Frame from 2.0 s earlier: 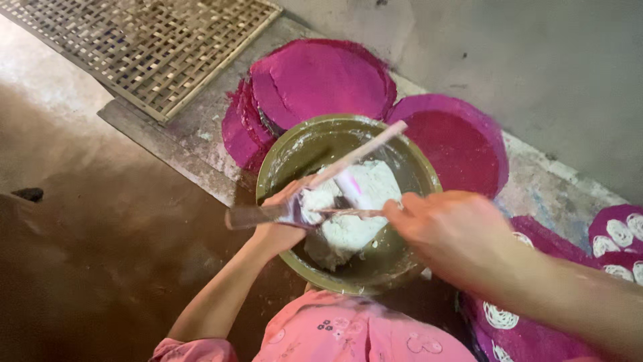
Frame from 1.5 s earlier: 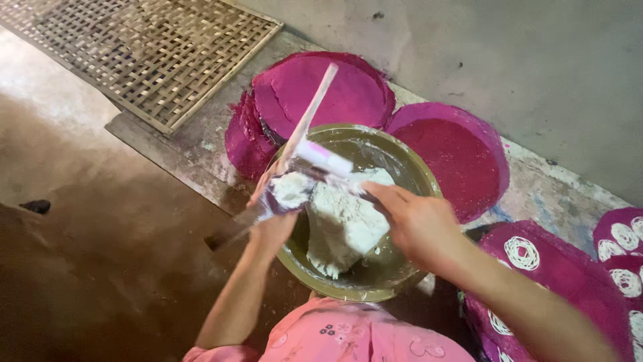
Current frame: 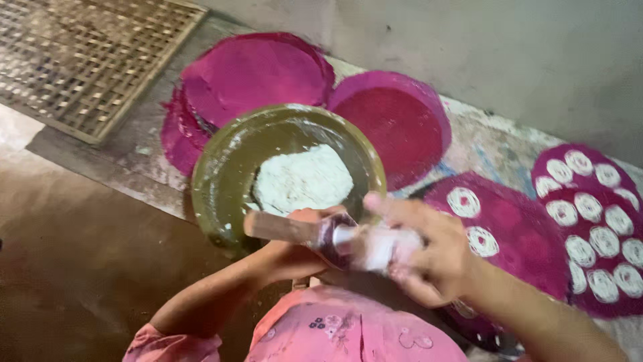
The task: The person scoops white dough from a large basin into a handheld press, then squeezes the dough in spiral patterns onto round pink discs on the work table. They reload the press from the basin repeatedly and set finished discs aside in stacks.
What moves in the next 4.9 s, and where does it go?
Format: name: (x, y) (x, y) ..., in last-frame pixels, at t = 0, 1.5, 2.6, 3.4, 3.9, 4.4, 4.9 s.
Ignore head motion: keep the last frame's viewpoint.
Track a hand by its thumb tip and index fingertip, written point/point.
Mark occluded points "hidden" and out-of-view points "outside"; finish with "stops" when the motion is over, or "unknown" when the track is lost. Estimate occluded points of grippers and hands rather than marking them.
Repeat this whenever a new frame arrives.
wooden handheld dough press: (347, 243) (546, 312) (513, 288) (540, 290) (553, 355) (545, 347) (555, 349)
left hand: (342, 266)/(344, 237) (478, 217)/(488, 204) (453, 198)/(471, 215) (459, 273)/(460, 244) (503, 242)/(521, 269) (499, 243)/(508, 268) (510, 246)/(523, 269)
right hand: (400, 261)/(404, 240) (593, 355)/(530, 346) (543, 316)/(537, 359) (562, 324)/(544, 338) outside outside outside

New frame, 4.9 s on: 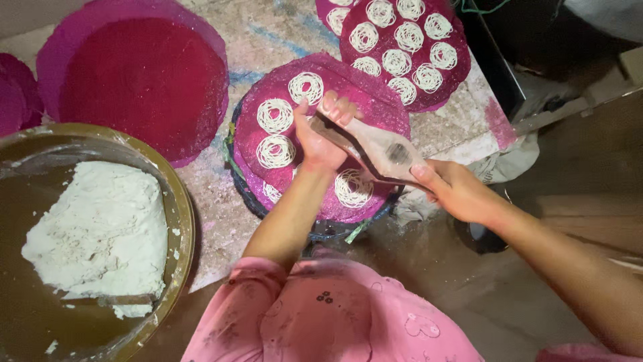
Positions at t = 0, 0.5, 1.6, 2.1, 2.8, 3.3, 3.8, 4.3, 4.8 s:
wooden handheld dough press: (387, 156) (400, 144) (368, 102) (374, 95) (395, 66) (270, 306) (33, 340) outside outside
left hand: (303, 95)/(324, 109) (336, 152)/(339, 146) (281, 51)/(302, 70) (291, 49)/(312, 58) (330, 132)/(335, 101) (245, 320)/(258, 307) (39, 348)/(49, 303) outside outside
right hand: (419, 168)/(422, 190) (429, 167)/(427, 187) (394, 107)/(399, 125) (403, 104)/(403, 114) (419, 97)/(414, 111) (293, 251)/(272, 233) (167, 294)/(180, 262) outside (79, 255)/(67, 248)

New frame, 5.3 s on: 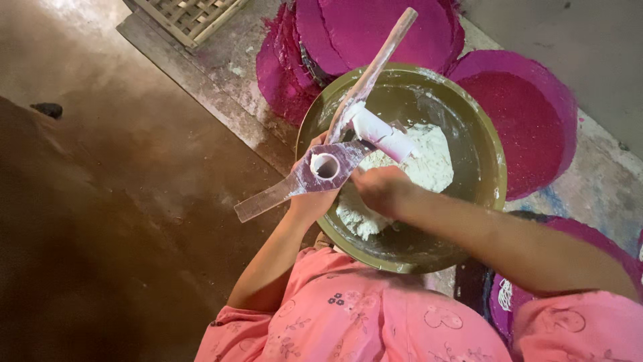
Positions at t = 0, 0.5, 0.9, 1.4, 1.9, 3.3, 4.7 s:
wooden handheld dough press: (334, 157) (334, 158) (382, 181) (380, 175) (380, 173) (492, 352) outside
flat wooden spatula: hidden (376, 209) (433, 204) (427, 204) (437, 201) (341, 194) (341, 194)
pink mesh disc with dough spirals: (568, 271) (568, 271) (568, 271) (568, 271) (568, 271) (568, 271) (537, 338)
left hand: (352, 166)/(337, 135) (350, 171)/(337, 138) (385, 195)/(384, 145) (392, 204)/(393, 168) (388, 190)/(393, 159) (418, 329)/(443, 305) (477, 271)/(491, 255)
right hand: (365, 185)/(359, 175) (399, 236)/(395, 228) (481, 222)/(462, 213) (515, 246)/(494, 219) (513, 249)/(486, 217) outside outside

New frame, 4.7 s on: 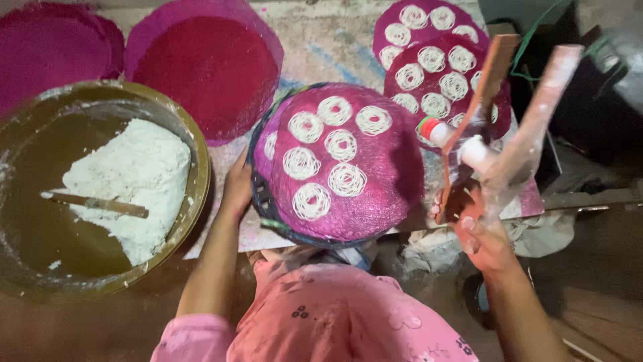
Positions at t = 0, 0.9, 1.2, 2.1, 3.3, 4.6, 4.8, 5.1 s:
wooden handheld dough press: (482, 156) (369, 206) (381, 202) (393, 193) (402, 172) (411, 174) (414, 145) (402, 145)
left hand: (249, 162)/(252, 141) (285, 138)/(305, 149) (299, 133)/(317, 145) (338, 180)/(358, 196) (331, 107)/(349, 123) (342, 97)/(374, 110) (341, 75)/(359, 97) (338, 84)/(352, 102)
right hand: (469, 223)/(462, 186) (399, 230)/(402, 266) (406, 227)/(415, 256) (421, 219)/(414, 240) (431, 190)/(439, 226) (449, 184)/(435, 217) (440, 156)/(443, 187) (432, 152)/(432, 180)

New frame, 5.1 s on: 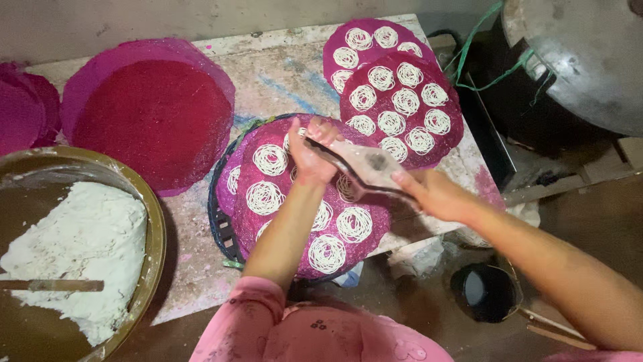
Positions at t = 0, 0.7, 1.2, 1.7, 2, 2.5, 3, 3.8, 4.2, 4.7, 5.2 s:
wooden handheld dough press: (368, 166) (374, 152) (402, 129) (206, 100) (156, 125) (164, 142) stops
pink mesh disc with dough spirals: (311, 196) (311, 196) (311, 196) (311, 196) (311, 196) (301, 196) (312, 192) (305, 191) (345, 169) (441, 175) (433, 160)
left hand: (295, 116)/(311, 132) (301, 107)/(332, 113) (342, 158)/(325, 130) (218, 241)/(221, 224) (218, 251)/(220, 233) (229, 215)/(217, 202) (232, 203)/(223, 202) (226, 198)/(218, 197) (277, 156)/(269, 149) (398, 126)/(393, 112) (236, 216)/(223, 207)
right hand: (396, 173)/(402, 197) (404, 164)/(406, 179) (428, 155)/(422, 175) (231, 124)/(252, 112) (161, 143)/(168, 128) (368, 138)/(371, 135) (365, 156)/(372, 145) (352, 152)/(362, 141) (419, 149)/(430, 141) (526, 159)/(537, 146) (477, 218)/(485, 210)

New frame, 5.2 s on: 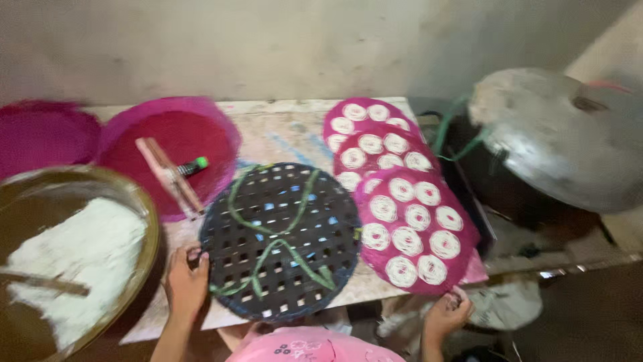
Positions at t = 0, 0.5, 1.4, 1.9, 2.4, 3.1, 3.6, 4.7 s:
wooden handheld dough press: (173, 178) (173, 178) (354, 195) (449, 258) (425, 223) (205, 318) outside outside
dark red mesh disc: (166, 161) (166, 161) (153, 149) (157, 145) (265, 180) (268, 207) stops
black perforated steamer tray with green strings: (281, 241) (285, 230) (270, 231) stops
left hand: (208, 252)/(199, 242) (200, 270)/(187, 258) (204, 157)/(206, 152) (183, 141)/(179, 138) (277, 218)/(290, 207) (219, 306)/(221, 286) outside/(61, 349) outside
right hand: (449, 286)/(456, 278) (230, 191)/(228, 183) (329, 230)/(342, 222) (414, 291)/(426, 285) (397, 257)/(407, 250) (259, 314)/(254, 287) (56, 347)/(95, 325) outside

